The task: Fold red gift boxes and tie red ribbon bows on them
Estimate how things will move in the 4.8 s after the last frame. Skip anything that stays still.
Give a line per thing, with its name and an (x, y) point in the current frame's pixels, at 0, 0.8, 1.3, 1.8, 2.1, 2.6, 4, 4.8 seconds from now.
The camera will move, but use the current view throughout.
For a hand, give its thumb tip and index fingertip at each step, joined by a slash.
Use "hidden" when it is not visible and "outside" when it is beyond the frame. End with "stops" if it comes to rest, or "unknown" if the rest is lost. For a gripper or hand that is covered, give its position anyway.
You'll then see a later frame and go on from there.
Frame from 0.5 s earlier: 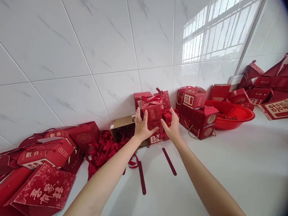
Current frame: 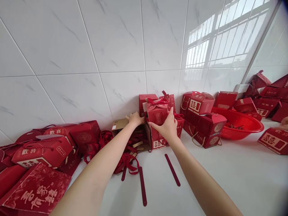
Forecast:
red gift box with ribbon bow: (158, 113) (156, 112) (154, 111) (155, 111) (155, 112) (154, 113) (154, 120) (154, 120)
left hand: (143, 113)/(140, 111) (145, 111)/(144, 109) (148, 110)/(147, 108) (147, 113)/(147, 110) (146, 112)/(145, 110) (143, 111)/(142, 107) outside outside
right hand: (150, 123)/(170, 107) (150, 119)/(164, 108) (149, 119)/(163, 109) (150, 120)/(163, 110) (149, 120)/(165, 110) (153, 120)/(175, 106) outside (112, 215)/outside

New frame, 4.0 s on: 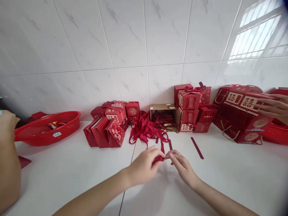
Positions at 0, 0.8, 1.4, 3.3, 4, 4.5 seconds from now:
red gift box with cord handle: (115, 114) (115, 114) (115, 114) (152, 157) (157, 145) (157, 145)
red satin ribbon: (158, 159) (152, 157) (148, 158) hidden (175, 167) (170, 165)
red satin ribbon: hidden (165, 162) (178, 152) (170, 151) stops
left hand: (158, 159)/(162, 158) (159, 152)/(164, 150) (156, 138)/(153, 135) (146, 166)/(156, 140) (173, 167)/(173, 154) unknown
right hand: (170, 153)/(165, 163) (162, 138)/(157, 146) (174, 130)/(180, 141) unknown

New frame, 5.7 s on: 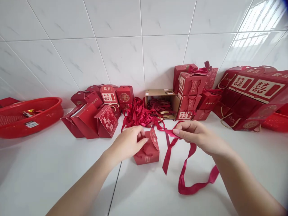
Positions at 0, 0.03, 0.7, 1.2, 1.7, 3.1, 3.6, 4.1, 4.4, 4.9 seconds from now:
red gift box with cord handle: (147, 149) (148, 149) (150, 149) (152, 151) hidden (153, 154) (152, 152) (157, 157) (156, 158) (158, 161)
red satin ribbon: (187, 171) (185, 171) (173, 171) (174, 170) (174, 170) (172, 152) (169, 149) (149, 140) (149, 141) (148, 144)
left hand: (149, 137)/(144, 139) (150, 138)/(145, 141) (154, 144)/(157, 136) (156, 149)/(159, 143) unknown
right hand: (173, 131)/(182, 140) (173, 130)/(181, 140) (161, 136)/(172, 141) (163, 136)/(175, 143) (165, 140)/(178, 144) (166, 128)/(166, 136) (174, 129)/(173, 142) (153, 136)/(155, 147) (153, 137)/(154, 147) (151, 139)/(152, 147)

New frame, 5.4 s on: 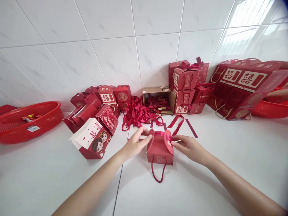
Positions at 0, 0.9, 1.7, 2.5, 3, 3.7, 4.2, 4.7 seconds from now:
red gift box with cord handle: (160, 148) (160, 156) (160, 156) (160, 156) (160, 156) (160, 156) (160, 156) (162, 159)
red satin ribbon: (164, 136) (167, 146) (161, 142) (163, 152) (161, 115) (158, 127) (161, 148) (162, 150)
left hand: (150, 134)/(148, 135) (141, 157)/(141, 161) unknown
right hand: (172, 140)/(170, 141) (184, 150)/(181, 155) (194, 137)/(196, 137) (182, 95)/(171, 100) (162, 118)/(156, 118) (185, 124)/(176, 124) (200, 147)/(197, 139) (167, 161)/(157, 144)

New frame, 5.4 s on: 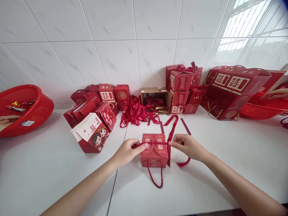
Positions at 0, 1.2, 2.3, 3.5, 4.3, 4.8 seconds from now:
red gift box with cord handle: (154, 150) (164, 156) (160, 157) (200, 80) stops
red satin ribbon: (154, 143) (162, 148) (160, 150) (202, 71) stops
red and white cartoon couple gift box: (91, 133) (91, 133) (91, 133) (91, 133) (91, 133) (96, 127)
left hand: (148, 144)/(139, 151) (155, 152)/(167, 151) (148, 140)/(146, 144) (136, 137)/(135, 134) (136, 138)/(135, 133) (119, 132)/(110, 122)
right hand: (167, 143)/(176, 147) (165, 154)/(169, 155) (177, 160)/(185, 159) unknown

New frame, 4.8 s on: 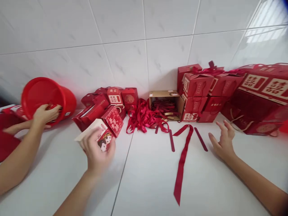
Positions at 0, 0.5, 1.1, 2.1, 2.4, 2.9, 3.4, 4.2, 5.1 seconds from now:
red and white cartoon couple gift box: (98, 137) (115, 150) (146, 174) (151, 167) (148, 172) (143, 165) stops
dark red handle strap with gold stud: hidden hidden hidden hidden (160, 109) (173, 148) (161, 176) (161, 181) (169, 186)
right hand: (206, 133)/(212, 122) (196, 146)/(198, 133) (156, 164)/(154, 164) (163, 100)/(164, 102) (162, 101)/(162, 102) (169, 128)/(166, 122) (162, 158)/(158, 154) (161, 163)/(156, 153) (163, 169)/(153, 174)

